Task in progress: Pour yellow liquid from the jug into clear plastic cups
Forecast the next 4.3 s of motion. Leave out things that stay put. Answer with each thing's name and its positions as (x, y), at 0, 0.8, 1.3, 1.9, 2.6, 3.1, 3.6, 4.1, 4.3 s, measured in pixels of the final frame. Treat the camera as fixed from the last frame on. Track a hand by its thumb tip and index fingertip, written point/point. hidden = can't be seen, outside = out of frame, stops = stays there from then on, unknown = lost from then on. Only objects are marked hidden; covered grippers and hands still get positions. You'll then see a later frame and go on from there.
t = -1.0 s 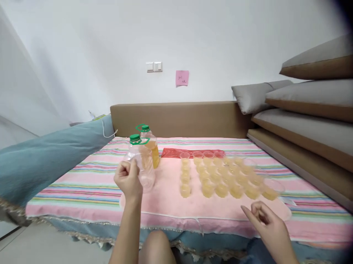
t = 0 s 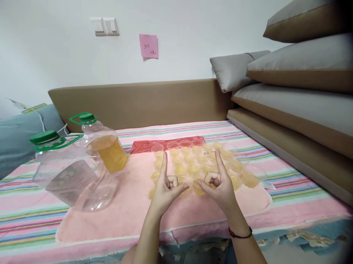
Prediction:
empty clear plastic jug with green handle: (77, 178) (77, 178) (77, 178) (77, 181) (91, 175) stops
green jug cap: (44, 137) (44, 137) (44, 137) (44, 137) (59, 142) (57, 145) (56, 148) (48, 147) (34, 140)
left hand: (189, 182)/(165, 155) (186, 184)/(163, 156) (159, 176)/(152, 175) (84, 193)/(21, 213) (99, 189)/(44, 197) (96, 190)/(40, 201) (96, 192)/(39, 205) stops
right hand: (198, 179)/(214, 151) (197, 180)/(213, 151) (205, 176)/(213, 175) (110, 158)/(118, 158) (42, 154)/(47, 145) (5, 158)/(60, 146) (26, 155)/(62, 156) (39, 156)/(37, 154) (32, 147)/(16, 146)

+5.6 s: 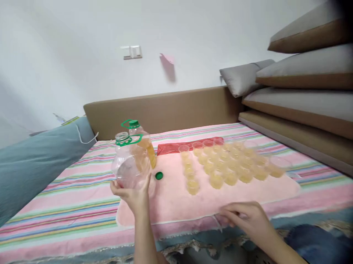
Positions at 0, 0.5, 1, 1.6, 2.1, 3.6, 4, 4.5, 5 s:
clear plastic cup: (278, 167) (278, 167) (278, 167) (279, 164) (288, 162) (285, 159) (283, 157) (281, 155) (280, 154)
left hand: (150, 175)/(112, 181) (158, 176)/(121, 182) (198, 180)/(200, 181) (181, 164)/(180, 161) unknown

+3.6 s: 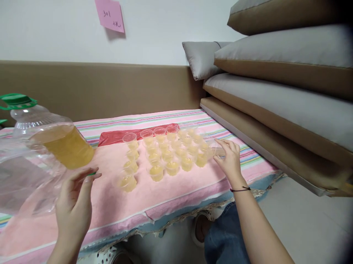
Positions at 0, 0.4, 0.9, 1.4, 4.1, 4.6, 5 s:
clear plastic cup: (216, 152) (214, 150) (213, 147) (213, 147) (225, 148) (224, 142) hidden
clear plastic cup: (205, 146) (205, 146) (205, 146) (205, 146) (205, 146) (206, 144) (215, 147)
right hand: (217, 154)/(214, 140) (218, 154)/(211, 140) (217, 152)/(207, 141) (218, 152)/(207, 141) (222, 142)/(225, 139) (206, 140)/(206, 137) (215, 142)/(217, 138)

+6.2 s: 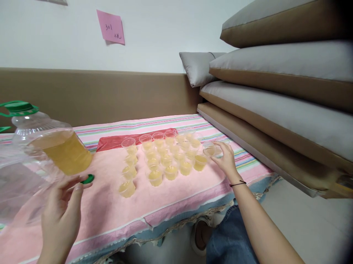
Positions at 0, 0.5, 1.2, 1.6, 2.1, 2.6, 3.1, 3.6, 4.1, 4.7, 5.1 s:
clear plastic cup: (212, 151) (212, 150) (213, 150) (216, 150) (217, 151) (213, 145) (207, 150) (198, 155) (198, 156) (194, 157) (194, 158)
right hand: (212, 155)/(212, 144) (212, 155)/(211, 144) (212, 154)/(211, 144) (212, 154)/(215, 143) (212, 153)/(217, 145) (204, 144)/(210, 134) (200, 151)/(206, 141) (197, 159)/(199, 147) (198, 158)/(195, 148) (199, 156)/(190, 152) (200, 157)/(192, 154)

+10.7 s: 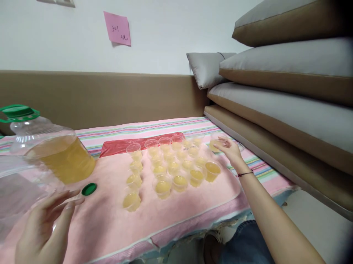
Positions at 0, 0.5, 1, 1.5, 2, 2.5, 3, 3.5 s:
clear plastic cup: (217, 144) (225, 166) (221, 170) (220, 171) stops
right hand: (217, 140)/(218, 137) (221, 167)/(223, 151) (213, 173)/(218, 153) (212, 174)/(216, 156) (212, 174)/(215, 156) (211, 174)/(214, 155) stops

